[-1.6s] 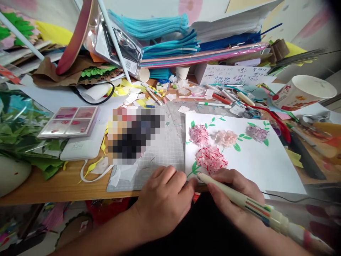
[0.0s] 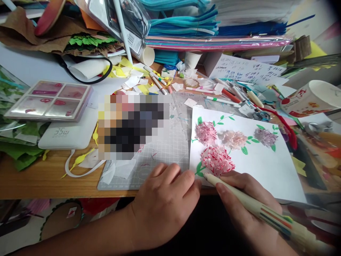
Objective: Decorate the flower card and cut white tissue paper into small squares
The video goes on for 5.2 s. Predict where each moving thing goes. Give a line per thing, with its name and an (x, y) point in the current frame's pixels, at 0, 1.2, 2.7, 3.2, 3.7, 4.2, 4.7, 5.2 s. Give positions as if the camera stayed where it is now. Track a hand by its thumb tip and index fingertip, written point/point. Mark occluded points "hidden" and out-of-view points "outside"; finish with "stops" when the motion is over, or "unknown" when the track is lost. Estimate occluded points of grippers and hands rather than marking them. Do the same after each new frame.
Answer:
white card with paper flowers: (242, 153) (242, 153) (242, 153) (242, 153) (246, 155) (252, 156) (258, 135) (239, 136)
thick cream multicolor pen: (262, 211) (258, 208) outside (329, 218) (309, 217) (336, 234) hidden outside
left hand: (193, 192)/(198, 185) (190, 191)/(192, 192) (187, 191)/(190, 196) (183, 162)/(194, 157) (197, 156)/(191, 141) (218, 150)/(203, 146) unknown
right hand: (220, 186)/(221, 187) (213, 180)/(213, 180) (329, 193)/(320, 180) unknown

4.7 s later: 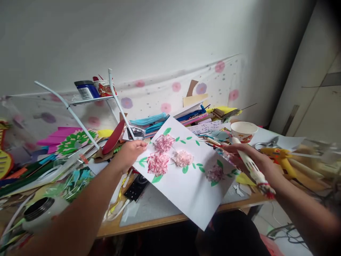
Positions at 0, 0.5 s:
thick cream multicolor pen: (251, 167) (235, 167)
left hand: (152, 149)/(150, 149) (157, 127)/(157, 130)
right hand: (227, 159)/(223, 151) (211, 163)/(215, 160)

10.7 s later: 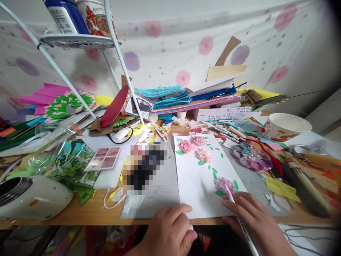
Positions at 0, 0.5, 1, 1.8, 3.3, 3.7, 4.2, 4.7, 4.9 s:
white marker with pink tip: (242, 224) (239, 216) (228, 221) (201, 216) (204, 218) stops
right hand: (226, 216)/(222, 203) (221, 212)/(219, 198) (214, 218)/(209, 206) (191, 220)/(186, 210) (194, 218)/(188, 207) (195, 217)/(189, 208) stops

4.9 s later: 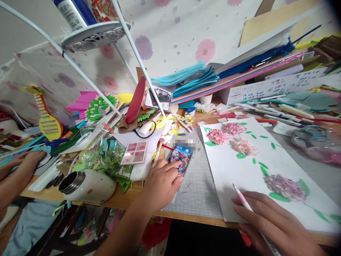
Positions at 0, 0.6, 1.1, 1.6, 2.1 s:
white marker with pink tip: (257, 224) (288, 229) (268, 234) (279, 234) (276, 224)
left hand: (179, 175)/(176, 183) (243, 250)/(231, 239) outside/(227, 245) outside/(237, 247) (224, 210)/(228, 216)
right hand: (246, 221)/(234, 211) (273, 235)/(256, 206) (252, 227)/(240, 217) (262, 227)/(247, 213) (272, 233)/(249, 203)

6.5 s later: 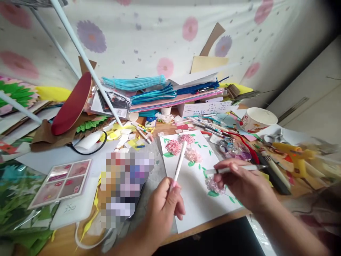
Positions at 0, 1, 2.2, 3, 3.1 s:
white marker with pink tip: (179, 165) (184, 179) (214, 187) (201, 192) (201, 192)
slim white pen with grey tip: (237, 169) (227, 120) hidden hidden hidden
left hand: (178, 184)/(179, 194) (173, 199)/(173, 215) outside/(187, 250) (177, 229)/(176, 237) (177, 232)/(176, 237)
right hand: (229, 165)/(217, 168) (218, 120)/(218, 120) (194, 179)/(201, 187) (179, 185)/(185, 194) (179, 186)/(185, 194)

